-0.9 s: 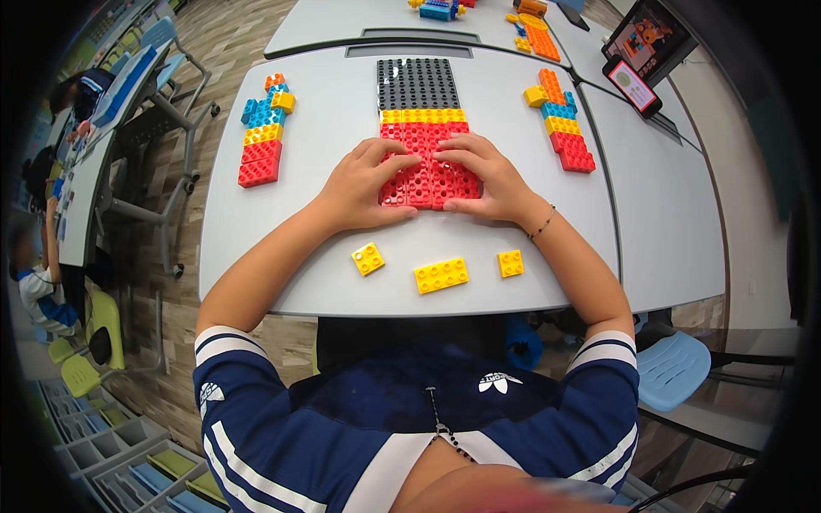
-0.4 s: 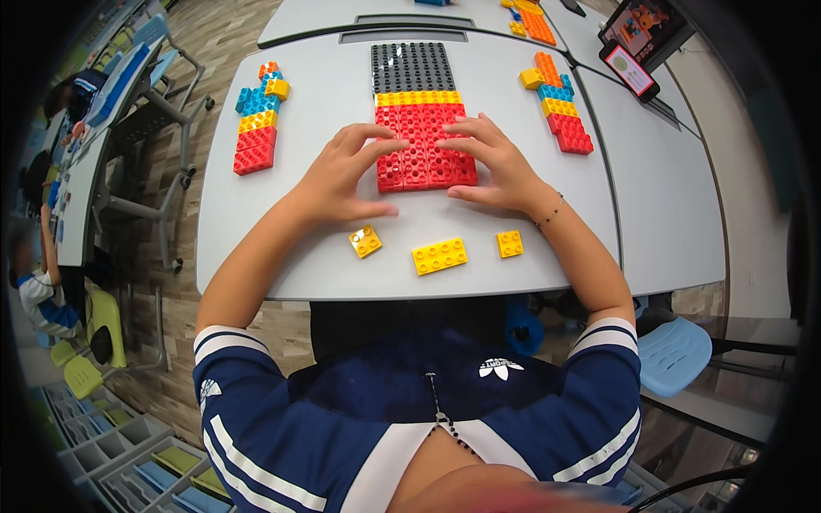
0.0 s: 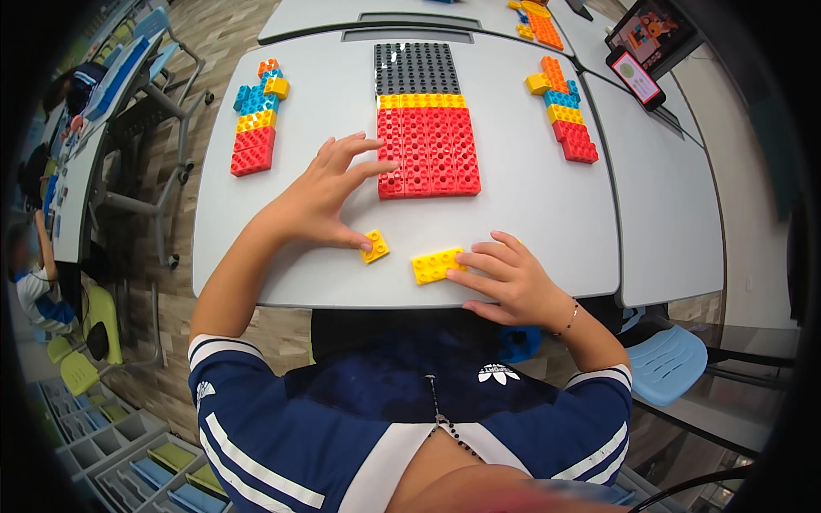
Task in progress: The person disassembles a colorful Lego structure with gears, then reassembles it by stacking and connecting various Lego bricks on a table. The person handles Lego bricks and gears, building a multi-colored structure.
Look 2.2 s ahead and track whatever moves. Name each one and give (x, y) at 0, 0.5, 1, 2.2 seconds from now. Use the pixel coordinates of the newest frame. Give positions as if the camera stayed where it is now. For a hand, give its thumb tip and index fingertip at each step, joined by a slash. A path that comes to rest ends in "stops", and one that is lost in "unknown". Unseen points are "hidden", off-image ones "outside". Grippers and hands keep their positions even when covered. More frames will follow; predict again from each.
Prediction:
small square yellow brick: (373, 246) (393, 210) stops
long yellow 2x4 brick: (439, 265) (433, 210) stops
left hand: (368, 249)/(393, 166) (385, 216)/(391, 139) (390, 209)/(395, 136) (391, 229)/(414, 207)
right hand: (475, 300)/(456, 273) (458, 260)/(447, 222) (456, 254)/(445, 214) (479, 224)/(479, 213)

